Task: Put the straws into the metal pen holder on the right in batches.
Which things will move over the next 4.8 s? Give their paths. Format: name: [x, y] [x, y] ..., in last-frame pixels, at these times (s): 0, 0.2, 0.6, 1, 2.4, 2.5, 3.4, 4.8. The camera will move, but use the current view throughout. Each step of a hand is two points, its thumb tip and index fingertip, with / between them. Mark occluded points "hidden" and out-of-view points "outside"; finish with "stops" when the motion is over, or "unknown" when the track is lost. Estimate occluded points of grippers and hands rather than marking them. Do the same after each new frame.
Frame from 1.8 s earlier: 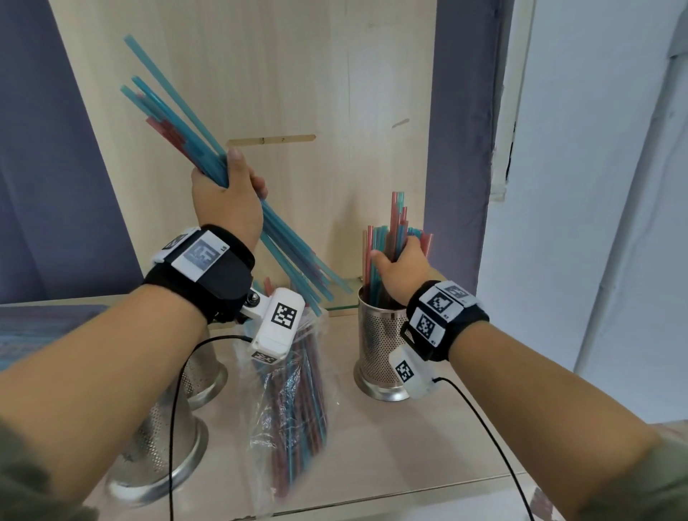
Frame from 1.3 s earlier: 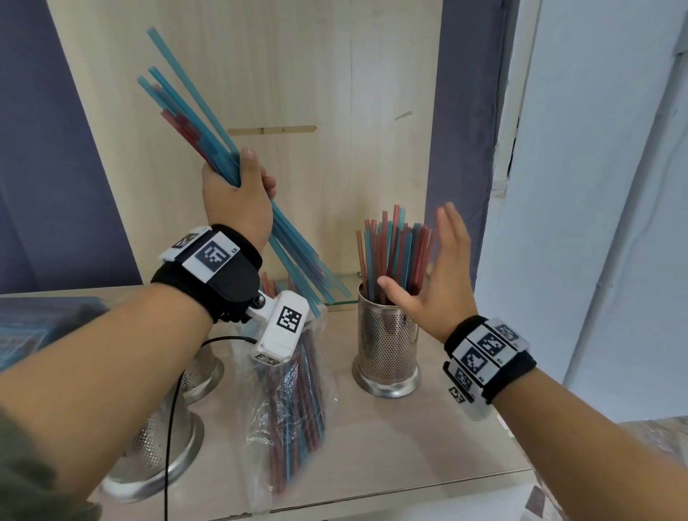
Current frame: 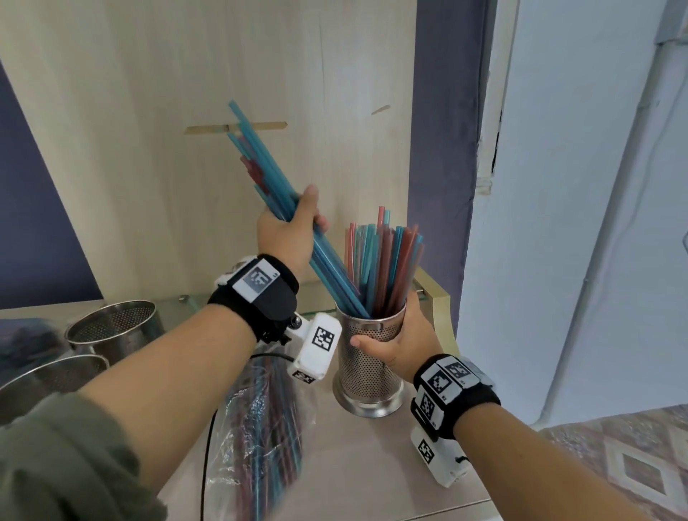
perforated metal pen holder: [370, 363] [368, 360] [370, 361] [368, 360] [363, 366] [364, 365] [342, 355] [342, 355]
clear plastic bag: [261, 435] [261, 435] [261, 435] [261, 435] [261, 435] [261, 435] [222, 423] [223, 409]
bunch of mostly blue straws: [299, 220] [327, 235] [350, 255] [349, 259] [344, 256] stops
left hand: [313, 188]/[308, 207] [351, 218]/[342, 230] [371, 259]/[351, 249] [365, 241]/[338, 227] [257, 334]/[208, 268] [258, 334]/[207, 273] [248, 328]/[226, 326] [263, 332]/[219, 304]
right hand: [353, 341]/[383, 291] [351, 341]/[380, 289] [352, 342]/[383, 284] [351, 342]/[382, 285] [351, 340]/[388, 288] [351, 340]/[389, 288] [275, 316]/[303, 301] [283, 244]/[287, 239]

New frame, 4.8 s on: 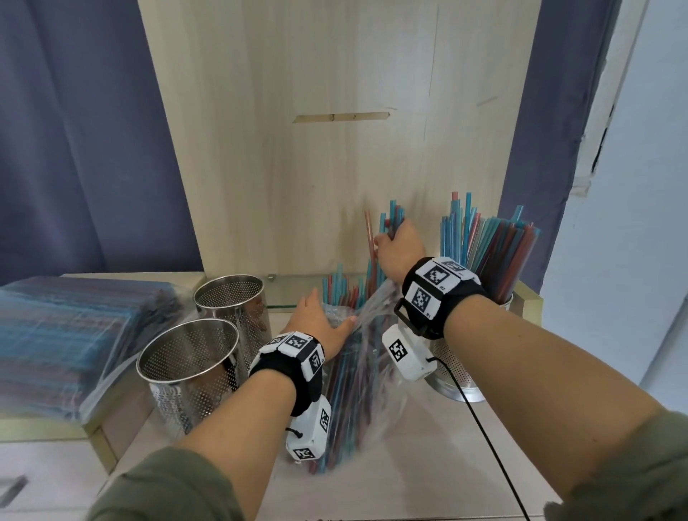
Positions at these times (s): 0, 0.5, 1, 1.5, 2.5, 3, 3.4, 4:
bunch of red and blue straws: [382, 269] [388, 269] [394, 250] [489, 184] [415, 314] [411, 323] [407, 324] [406, 325]
bunch of red and blue straws: hidden hidden hidden hidden [314, 312] [312, 318] [314, 289] [279, 189]
left hand: [354, 316]/[310, 285] [355, 324]/[311, 286] [354, 324]/[310, 285] [356, 285]/[320, 299] [352, 290]/[319, 302] [337, 296]/[317, 301] [338, 256]/[339, 266] [274, 131]/[278, 150]
right hand: [381, 233]/[384, 228] [383, 222]/[383, 230] [385, 210]/[387, 207] [488, 122]/[501, 114] [397, 260]/[405, 250] [390, 273]/[400, 264] [389, 274]/[395, 265] [386, 279]/[392, 268]

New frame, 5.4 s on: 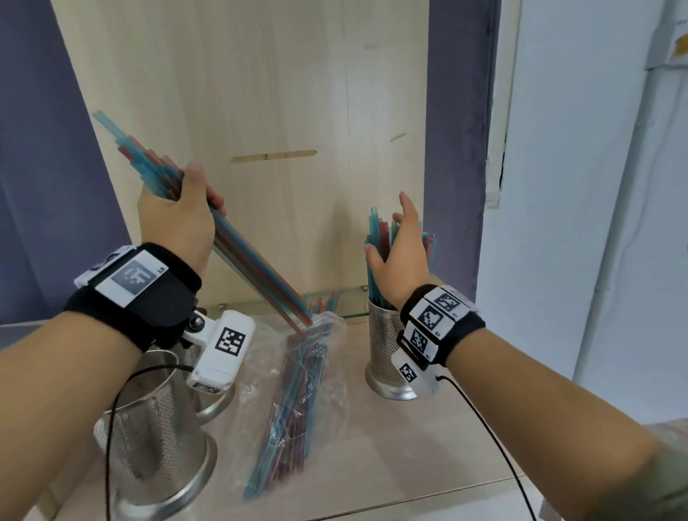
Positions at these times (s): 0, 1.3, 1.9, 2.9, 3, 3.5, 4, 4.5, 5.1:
perforated metal pen holder: [389, 349] [401, 345] [399, 344] [398, 344] [399, 344] [401, 343] [403, 340] [404, 336] [388, 332]
bunch of red and blue straws: [210, 223] [317, 219] [274, 206] [306, 201] [315, 206] [353, 243] [373, 258] hidden hidden
left hand: [193, 160]/[199, 183] [303, 167]/[302, 181] [261, 153]/[258, 167] [293, 144]/[292, 159] [304, 150]/[303, 166] [364, 209]/[360, 223] [395, 254]/[343, 192] [348, 240]/[338, 214] [301, 318]/[281, 343]
right hand: [369, 245]/[400, 196] [382, 332]/[403, 286] [376, 270]/[386, 213] [388, 324]/[405, 277] [384, 336]/[401, 284] [383, 339]/[401, 287] [384, 340]/[403, 287] [384, 340]/[402, 289] [386, 349]/[413, 346]

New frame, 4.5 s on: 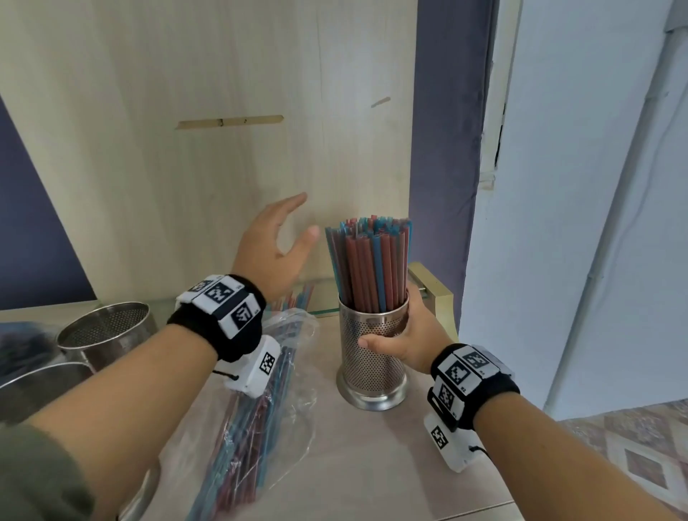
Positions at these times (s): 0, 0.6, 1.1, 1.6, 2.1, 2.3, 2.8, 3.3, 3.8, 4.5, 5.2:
perforated metal pen holder: [373, 354] [311, 398] stops
clear plastic bag: [256, 417] [253, 425] [251, 430] [254, 443] [223, 460] [230, 468] [238, 468] [243, 470] [251, 456] [258, 453] [281, 439]
bunch of red and blue straws: [254, 414] [254, 414] [254, 414] [248, 414] [228, 361] [229, 373] [237, 366] [216, 366] [271, 360] [273, 367] [235, 381]
left hand: [313, 227]/[304, 194] [263, 317]/[241, 344] [274, 334]/[228, 339] [281, 363]/[279, 359] [289, 340]/[265, 288] [300, 368]/[273, 302] [298, 410]/[222, 322] [299, 398]/[235, 323] [267, 352]/[266, 359] [297, 380]/[277, 329] [299, 311]/[296, 331]
right hand: [357, 345]/[380, 283] [359, 354]/[392, 347] [282, 327]/[308, 310] [275, 374]/[261, 352] [258, 315]/[252, 290] [237, 324]/[250, 303] [240, 329]/[253, 311] [227, 321]/[243, 321] [270, 324]/[281, 328] [273, 325]/[280, 326] [314, 377]/[308, 381]

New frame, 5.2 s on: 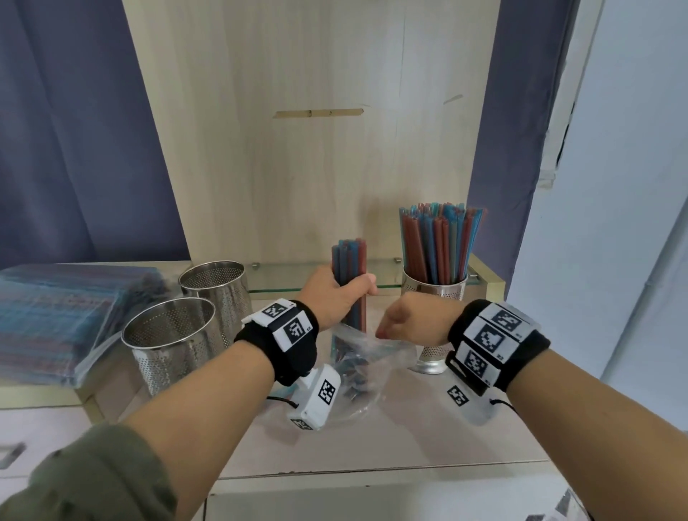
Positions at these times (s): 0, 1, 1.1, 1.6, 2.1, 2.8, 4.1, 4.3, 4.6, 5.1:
perforated metal pen holder: [432, 320] [432, 320] [432, 320] [432, 320] [432, 320] [432, 320] [447, 322] stops
clear plastic bag: [363, 371] [355, 352] stops
bunch of red and blue straws: [349, 309] [345, 310] [341, 308] [345, 310] [332, 288] [339, 193] [402, 201] [397, 200] [403, 200] [426, 210]
left hand: [376, 276]/[373, 291] [365, 269]/[362, 289] [356, 262]/[357, 282] [359, 295]/[369, 284] [354, 268]/[352, 269] [364, 163]/[363, 164] [423, 164]/[424, 172] [407, 158]/[403, 169] [420, 158]/[411, 170] [456, 184]/[444, 192]
right hand: [383, 333]/[375, 337] [364, 287]/[372, 293] [357, 271]/[363, 276] [326, 274]/[346, 217] [429, 261]/[500, 217] [399, 244]/[486, 191] [431, 314]/[450, 252] [430, 313]/[447, 262] [432, 312]/[450, 261] [433, 306]/[448, 260]

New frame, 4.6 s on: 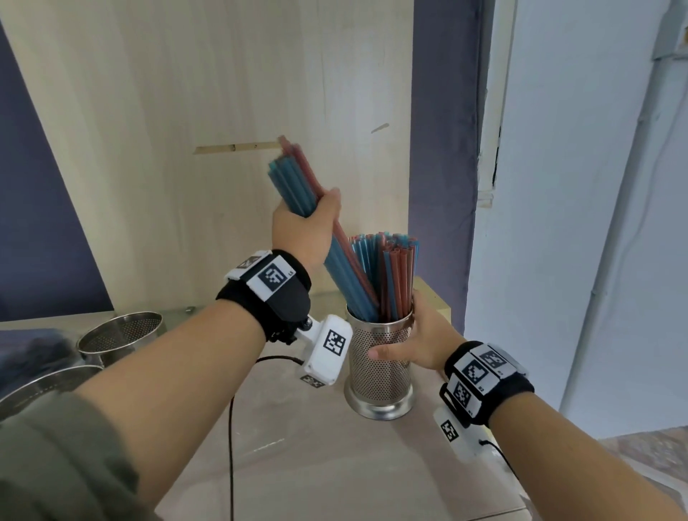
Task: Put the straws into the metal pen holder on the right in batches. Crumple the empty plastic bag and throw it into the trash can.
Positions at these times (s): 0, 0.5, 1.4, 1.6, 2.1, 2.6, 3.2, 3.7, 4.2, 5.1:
perforated metal pen holder: [378, 366] [378, 365] [371, 363] [368, 367] [367, 367] [365, 373] [358, 376] [394, 358] [368, 373] [368, 373]
clear plastic bag: [269, 414] [269, 414] [269, 414] [269, 414] [269, 414] [270, 393] [257, 402] [257, 408] [229, 401] [62, 463]
bunch of red and blue straws: [327, 234] [355, 243] [350, 261] [351, 276] [350, 282] hidden hidden hidden hidden hidden
left hand: [335, 191]/[329, 204] [378, 216]/[368, 223] [351, 222]/[360, 201] [352, 245]/[359, 203] [313, 277]/[304, 226] [285, 418]/[251, 349] [274, 442]/[246, 361] [273, 444]/[251, 362] [268, 407]/[263, 363] [253, 424]/[217, 309]
right hand: [367, 354]/[388, 292] [367, 348]/[385, 292] [361, 313]/[388, 262] [358, 314]/[385, 261] [358, 324]/[382, 278] [361, 339]/[392, 295] [353, 345]/[392, 297] [391, 333]/[442, 286] [258, 488]/[264, 350] [222, 382]/[224, 296]

